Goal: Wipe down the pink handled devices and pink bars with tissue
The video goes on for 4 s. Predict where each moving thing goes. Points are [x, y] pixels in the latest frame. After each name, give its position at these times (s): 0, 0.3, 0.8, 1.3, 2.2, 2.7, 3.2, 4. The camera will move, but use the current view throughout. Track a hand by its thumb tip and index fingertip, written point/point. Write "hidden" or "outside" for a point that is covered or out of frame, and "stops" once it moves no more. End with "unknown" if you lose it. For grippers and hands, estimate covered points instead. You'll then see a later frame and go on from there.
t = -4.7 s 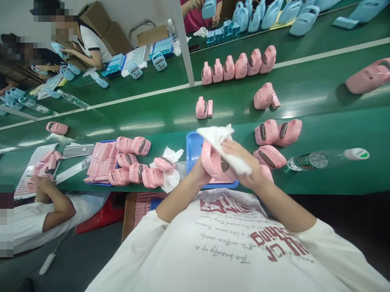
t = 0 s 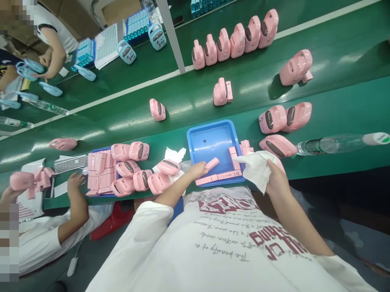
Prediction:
white tissue: [257, 168] [244, 161] [215, 180] [251, 163] [248, 165] [245, 166] [249, 172] [213, 161]
pink bar: [210, 165] [214, 166] [208, 169] [192, 162] hidden hidden [175, 141] [181, 177]
left hand: [208, 170]/[207, 168] [210, 171]/[211, 163] [215, 173]/[214, 165] [197, 161]/[194, 151] [183, 147]/[179, 148] [185, 148]/[182, 145] [175, 151]/[174, 144] [174, 173]/[190, 179]
right hand: [265, 158]/[260, 154] [246, 158]/[241, 154] [215, 174]/[209, 176] [259, 154]/[255, 151] [256, 156]/[255, 153] [253, 157]/[250, 155] [255, 162]/[256, 159] [214, 169]/[201, 162]

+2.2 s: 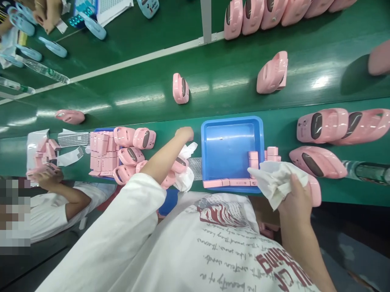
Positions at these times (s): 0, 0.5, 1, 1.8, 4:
white tissue: [275, 181] [270, 180] [276, 189] [245, 184] [214, 150]
pink bar: hidden hidden [186, 133] [201, 184] [211, 176]
left hand: [193, 140]/[189, 140] [196, 141]/[192, 137] [185, 145]/[185, 135] [190, 198]/[208, 202] [217, 163]/[228, 176]
right hand: [292, 173]/[287, 167] [286, 173]/[280, 167] [289, 181]/[288, 175] [249, 200]/[224, 178] [231, 180]/[218, 164]

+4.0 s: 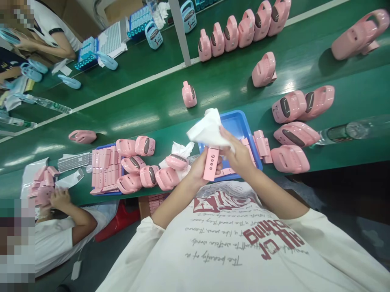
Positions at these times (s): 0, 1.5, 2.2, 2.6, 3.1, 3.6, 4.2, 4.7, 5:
white tissue: [207, 130] [257, 115] [229, 141] [241, 151] [243, 146] [235, 134] [217, 131] [232, 171] [239, 180]
pink bar: [211, 163] hidden [256, 125] stops
pink bar: hidden [208, 156] [195, 139] [194, 141] [194, 143] [194, 146] [203, 164] [202, 156] [224, 153]
left hand: [213, 143]/[224, 154] [204, 158]/[220, 157] [196, 147]/[193, 142] [186, 138]/[185, 141] [189, 137]/[188, 133] [192, 147]/[198, 145] [180, 144]/[216, 148] [200, 148]/[211, 147] [223, 152]/[230, 151]
right hand: [225, 148]/[214, 144] [285, 92]/[268, 102] [234, 126]/[230, 133] [246, 140]/[246, 142] [246, 135]/[244, 135] [242, 133]/[239, 126] [218, 146]/[210, 138] [225, 156]/[222, 158] [224, 165]/[225, 169]

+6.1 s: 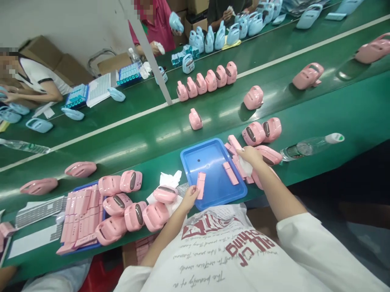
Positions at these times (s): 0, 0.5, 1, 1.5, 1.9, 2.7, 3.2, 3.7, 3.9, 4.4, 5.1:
white tissue: [246, 165] [237, 156] [230, 148] [250, 163] [235, 168] [218, 195] [263, 146] [209, 128] [196, 128] [214, 138] [216, 172]
pink handled device: [195, 119] [195, 119] [195, 119] [201, 118] [160, 163] [157, 170] stops
pink handled device: [253, 134] [253, 134] [253, 134] [253, 134] [253, 134] [253, 134] [252, 135] [197, 121] [186, 119] [194, 119] [194, 119]
pink bar: [236, 144] [229, 134] [223, 124] [240, 127] [227, 131] [193, 164] [180, 157] [174, 125] [176, 123] [188, 126] [188, 126]
pink bar: [200, 186] [186, 191] [210, 181] [208, 185] [208, 185] [208, 185] [208, 185] [208, 185] [208, 185] [214, 185] [203, 193]
left hand: [202, 187]/[202, 189] [189, 194]/[187, 190] [209, 185]/[210, 179] [201, 116]/[199, 119] [159, 162]/[159, 165] [204, 162]/[208, 160] [190, 158]/[191, 157] [182, 128]/[179, 129] [185, 132]/[179, 130] [213, 190]/[214, 187] [198, 182]/[210, 192]

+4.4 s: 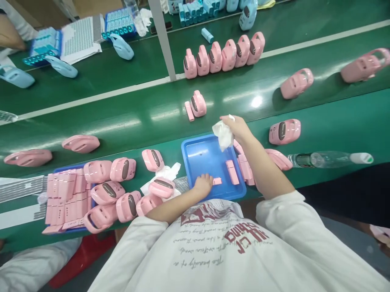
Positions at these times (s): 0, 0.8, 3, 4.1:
white tissue: [223, 134] [231, 187] [216, 219] [255, 160]
pink bar: [213, 182] [214, 211] [218, 187] [254, 158]
left hand: [210, 186]/[211, 183] [208, 196]/[217, 202] [199, 189]/[213, 192] [236, 177]/[223, 158]
right hand: [221, 119]/[221, 120] [235, 194]/[224, 175] [214, 241]/[195, 232] [250, 163]/[257, 160]

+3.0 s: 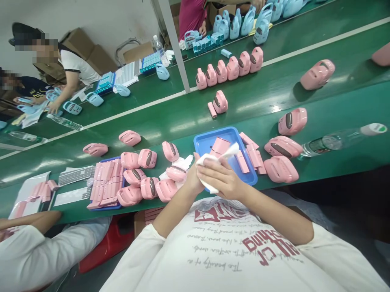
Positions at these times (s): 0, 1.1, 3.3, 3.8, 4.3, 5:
white tissue: [214, 166] [264, 148] [310, 192] [299, 185] [271, 141] [210, 114]
pink handled device: [281, 170] [281, 170] [281, 167] [284, 171] [251, 134] [201, 110]
pink bar: [218, 149] [262, 146] [263, 148] [263, 148] hidden hidden
pink bar: [242, 161] [242, 160] hidden hidden [176, 130] [163, 125]
left hand: [203, 152]/[217, 161] [247, 167]/[233, 151] unknown
right hand: [213, 184]/[198, 173] [259, 151]/[266, 148] [298, 177]/[300, 172] [294, 175]/[296, 172] [263, 134]/[263, 133] [205, 108]/[206, 108]

